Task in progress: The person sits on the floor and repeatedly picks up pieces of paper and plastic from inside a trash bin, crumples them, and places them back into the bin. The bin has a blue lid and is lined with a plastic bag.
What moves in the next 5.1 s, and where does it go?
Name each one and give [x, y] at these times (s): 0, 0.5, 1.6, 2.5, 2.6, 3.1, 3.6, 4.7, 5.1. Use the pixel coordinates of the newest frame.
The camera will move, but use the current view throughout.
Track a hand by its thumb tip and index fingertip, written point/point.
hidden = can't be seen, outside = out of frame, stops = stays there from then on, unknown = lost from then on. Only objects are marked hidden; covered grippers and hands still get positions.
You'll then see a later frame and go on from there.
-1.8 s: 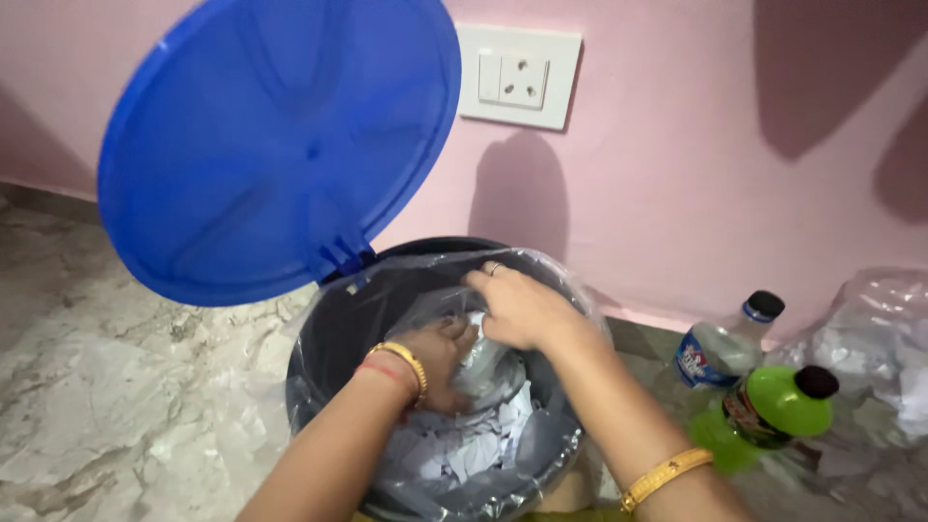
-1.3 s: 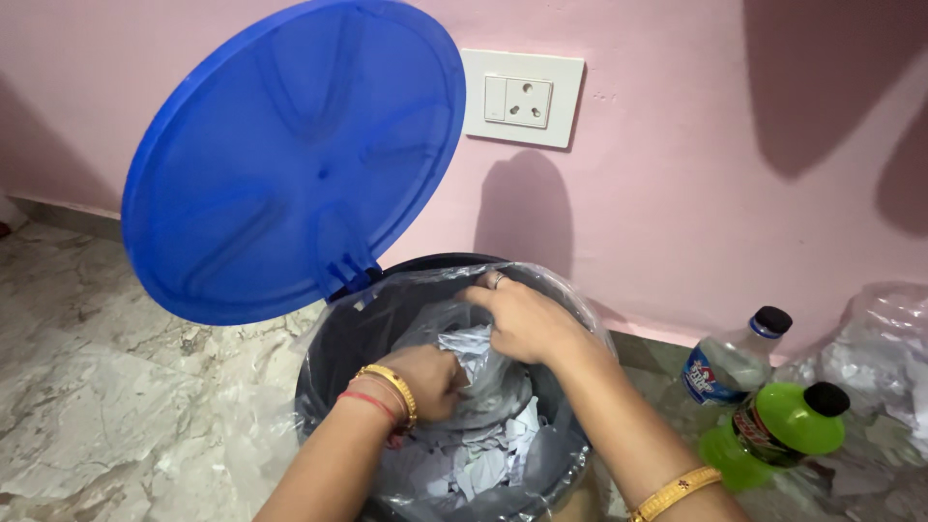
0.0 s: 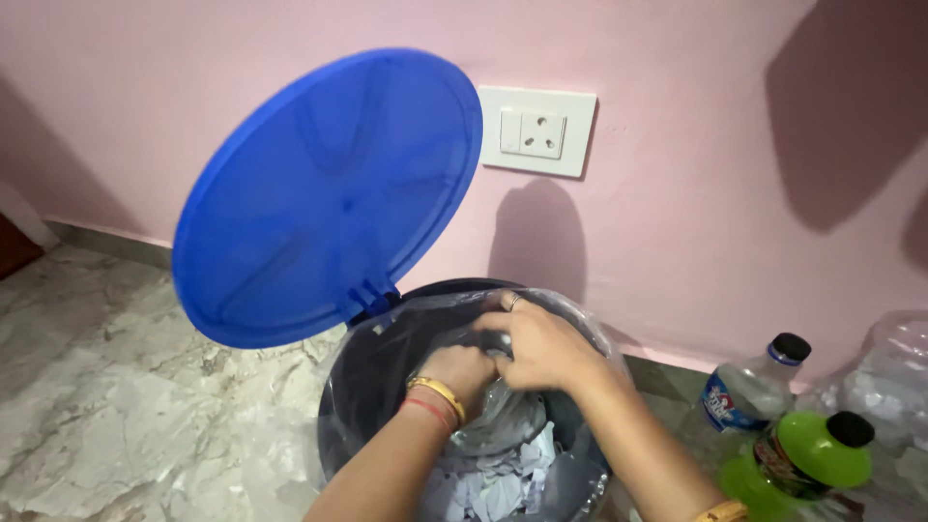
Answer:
small clear plastic bag of paper scraps: [503, 410] [482, 405] [485, 403] [488, 407] [489, 406] [493, 400] [496, 400] [499, 405] [502, 404]
left hand: [470, 392]/[479, 385] [468, 394]/[472, 385] [453, 371]/[478, 351] [464, 373]/[474, 361] [467, 376]/[476, 364] [467, 406]/[474, 393] [475, 408]/[474, 408] [489, 399]/[499, 391] [481, 411]/[504, 384]
right hand: [502, 360]/[478, 332] [505, 426]/[492, 399] [499, 355]/[491, 315] [499, 355]/[493, 321] [502, 358]/[494, 322] [504, 367]/[489, 325] [501, 368]/[488, 328] [504, 368]/[490, 329] [506, 377]/[491, 334]

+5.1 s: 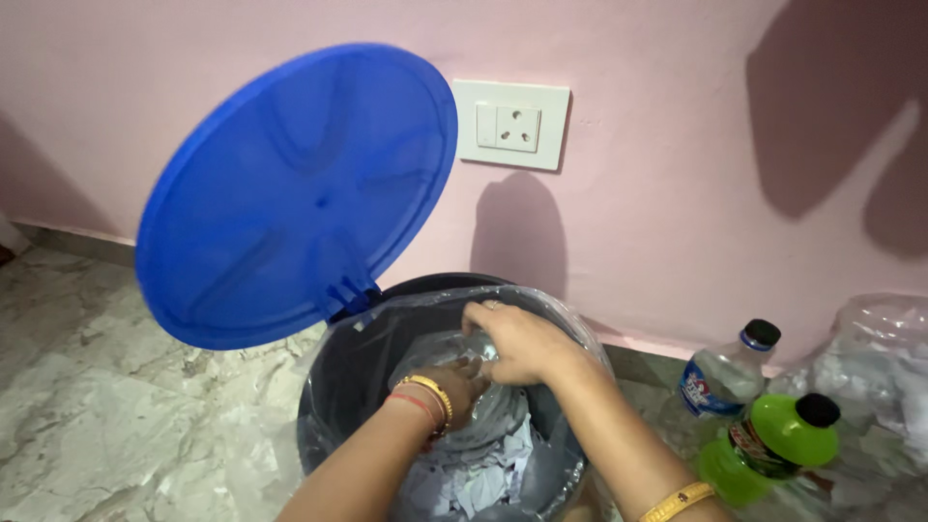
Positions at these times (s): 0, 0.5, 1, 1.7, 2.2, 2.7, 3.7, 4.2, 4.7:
small clear plastic bag of paper scraps: [486, 399] [460, 384] [479, 394] [466, 394] [471, 388] [475, 396] [478, 396] [482, 406] [477, 392]
left hand: [467, 406]/[489, 378] [443, 464]/[469, 409] [454, 430]/[455, 410] [447, 383]/[458, 376] [476, 468]/[467, 390] [456, 360]/[438, 366] [456, 376]/[444, 377] [466, 386]/[469, 362] [494, 447]/[445, 404]
right hand: [488, 372]/[472, 330] [494, 356]/[471, 327] [475, 409]/[464, 369] [464, 367]/[478, 363] [491, 363]/[471, 348] [486, 361]/[470, 339] stops

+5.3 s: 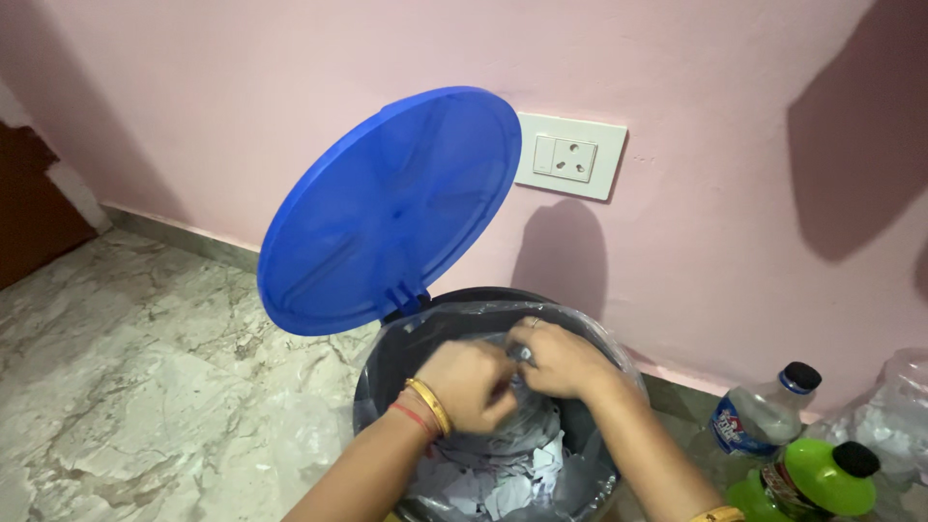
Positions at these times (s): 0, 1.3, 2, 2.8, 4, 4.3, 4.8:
small clear plastic bag of paper scraps: [522, 410] [487, 387] [484, 385] [518, 413] [500, 405] stops
small clump of white paper scraps: hidden hidden hidden [481, 399] [501, 367] [495, 367] [496, 380]
left hand: [510, 399]/[497, 389] [529, 497]/[534, 496] [528, 476]/[521, 472] [475, 386]/[484, 374] [476, 362]/[488, 359] [478, 375]/[480, 341] [473, 379]/[490, 368]

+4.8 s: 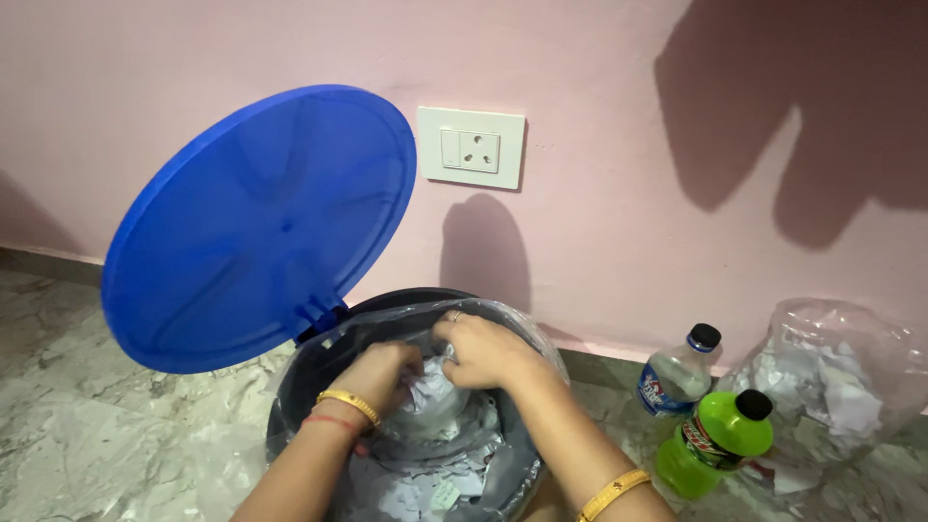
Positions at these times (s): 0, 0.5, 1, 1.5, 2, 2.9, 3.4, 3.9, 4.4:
small clear plastic bag of paper scraps: [432, 403] [430, 402] [440, 406] [438, 405] [436, 391] [431, 364] [430, 358] [432, 362] [431, 366]
left hand: [404, 384]/[421, 371] [415, 363]/[415, 363] [423, 362]/[424, 365] [420, 366]/[435, 345] [436, 399]/[443, 400] [387, 333]/[389, 309] [395, 318]/[371, 311] [404, 478]/[431, 444] [453, 470]/[440, 425]
right hand: [452, 365]/[440, 339] [452, 363]/[442, 340] [455, 362]/[443, 343] [454, 364]/[445, 337] [454, 364]/[444, 343] [438, 336]/[442, 279] [455, 293]/[458, 286] stops

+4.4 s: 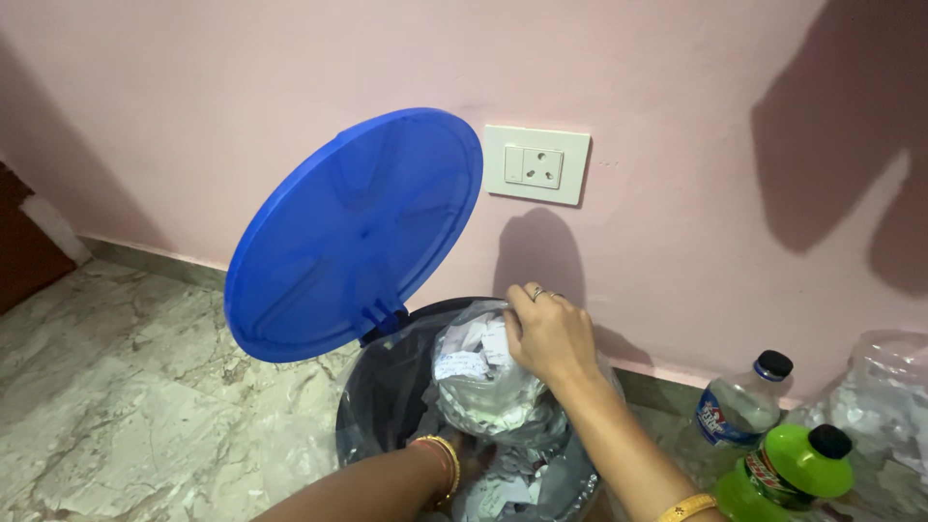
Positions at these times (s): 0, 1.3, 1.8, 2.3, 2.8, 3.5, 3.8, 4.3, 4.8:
small clear plastic bag of paper scraps: [486, 374] [482, 368] [485, 361] [501, 371] [497, 396] [493, 407] [502, 409] stops
large bunch of torn paper scraps: hidden [483, 490] [467, 471] [467, 404] [449, 335] [480, 355] [480, 370] stops
left hand: [497, 480]/[484, 434] [461, 490]/[500, 478] [476, 476]/[492, 454] [444, 399]/[459, 370] [426, 337]/[426, 316] [451, 383]/[469, 367] [456, 389]/[479, 370] [466, 402]/[465, 393] [448, 387]/[466, 334]
right hand: [509, 309]/[516, 303] [509, 305]/[516, 298] [511, 304]/[517, 294] [513, 312]/[514, 302] [505, 339]/[507, 318] [492, 349]/[503, 324] [510, 347]/[501, 321] stops

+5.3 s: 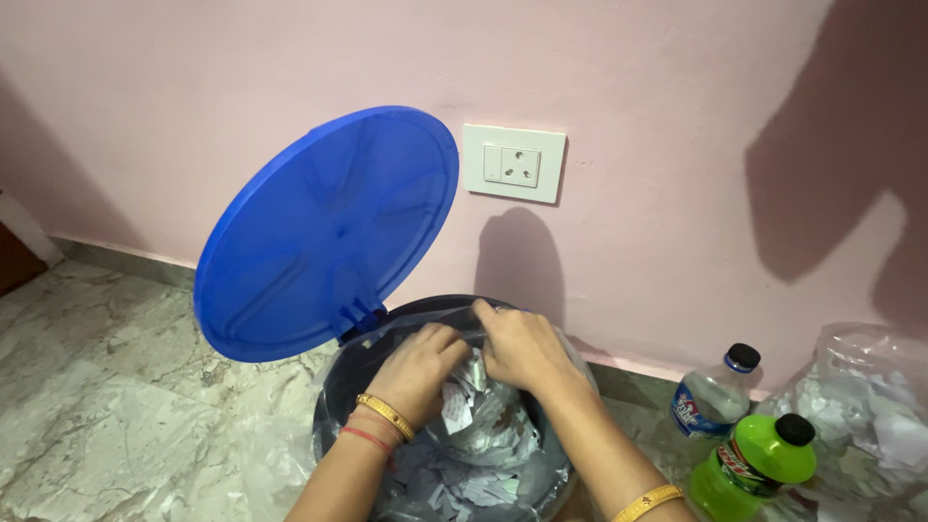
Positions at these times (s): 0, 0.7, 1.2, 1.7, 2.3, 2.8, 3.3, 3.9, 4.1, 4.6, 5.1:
large bunch of torn paper scraps: [463, 391] [467, 390] [464, 371] hidden hidden hidden hidden hidden hidden hidden hidden
left hand: [436, 375]/[463, 352] [451, 389]/[449, 386] [462, 366]/[455, 383] [458, 401]/[452, 396] [454, 370]/[436, 334] [464, 400]/[461, 403] [449, 338]/[439, 342] [447, 376]/[417, 354] [459, 398]/[422, 355] [474, 410]/[477, 403] [515, 470]/[460, 434]
right hand: [494, 342]/[483, 312] [480, 351]/[468, 330] [485, 344]/[478, 324] [474, 346]/[468, 328] [486, 338]/[488, 315] [493, 341]/[487, 326] [485, 341]/[484, 315] [484, 352]/[484, 322] [482, 390]/[484, 345] [467, 364]/[479, 341] [499, 368]/[470, 346]

